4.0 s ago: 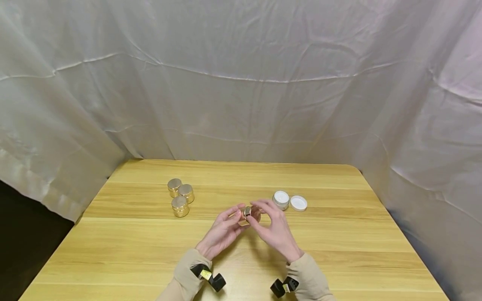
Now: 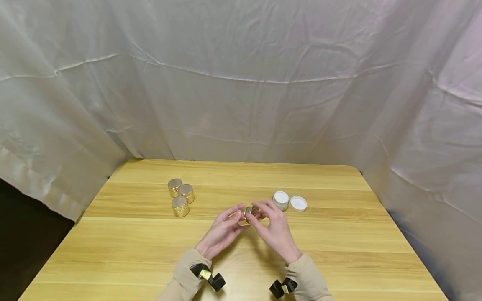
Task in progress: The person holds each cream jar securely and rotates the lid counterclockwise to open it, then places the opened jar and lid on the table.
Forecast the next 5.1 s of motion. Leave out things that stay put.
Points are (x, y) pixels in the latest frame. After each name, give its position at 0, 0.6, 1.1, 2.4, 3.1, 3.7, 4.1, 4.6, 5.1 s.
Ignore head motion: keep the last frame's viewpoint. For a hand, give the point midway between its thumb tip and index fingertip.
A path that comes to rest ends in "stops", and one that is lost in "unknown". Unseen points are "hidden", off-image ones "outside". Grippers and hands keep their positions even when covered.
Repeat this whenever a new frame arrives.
gold jar lid with white lining: (252, 214) (252, 214) (252, 214) (251, 214) (252, 216) (252, 216) (258, 213) (262, 210) (264, 210)
right hand: (251, 210) (251, 210) (251, 210) (250, 212) (249, 218) (253, 219) (257, 214) (261, 210) (261, 211)

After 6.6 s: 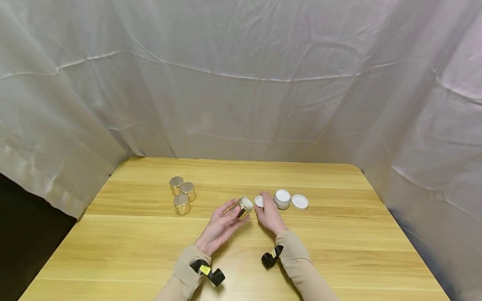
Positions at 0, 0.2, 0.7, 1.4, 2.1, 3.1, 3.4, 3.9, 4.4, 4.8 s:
left hand: (241, 206) (241, 206) (241, 206) (250, 205) (250, 200) (236, 202) (222, 193) (185, 192) (184, 201) (183, 203)
right hand: (259, 201) (260, 200) (264, 207) (262, 217) stops

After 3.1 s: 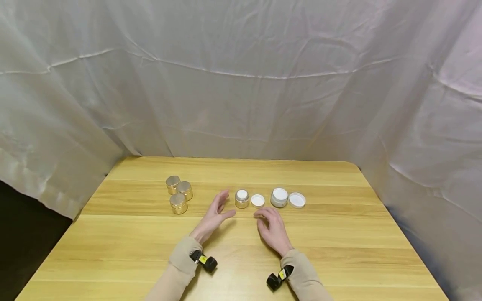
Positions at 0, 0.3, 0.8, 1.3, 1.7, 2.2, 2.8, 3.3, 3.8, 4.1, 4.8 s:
small gold cream jar with lid: (178, 204) (178, 204) (178, 204) (178, 204) (177, 203) (177, 204) (179, 202) (173, 188) (189, 191) (208, 195) (233, 209)
left hand: (233, 201) (219, 193) (181, 191) (180, 201) (179, 202) (180, 204) (182, 205) (179, 192) (191, 191) (208, 197) (233, 205)

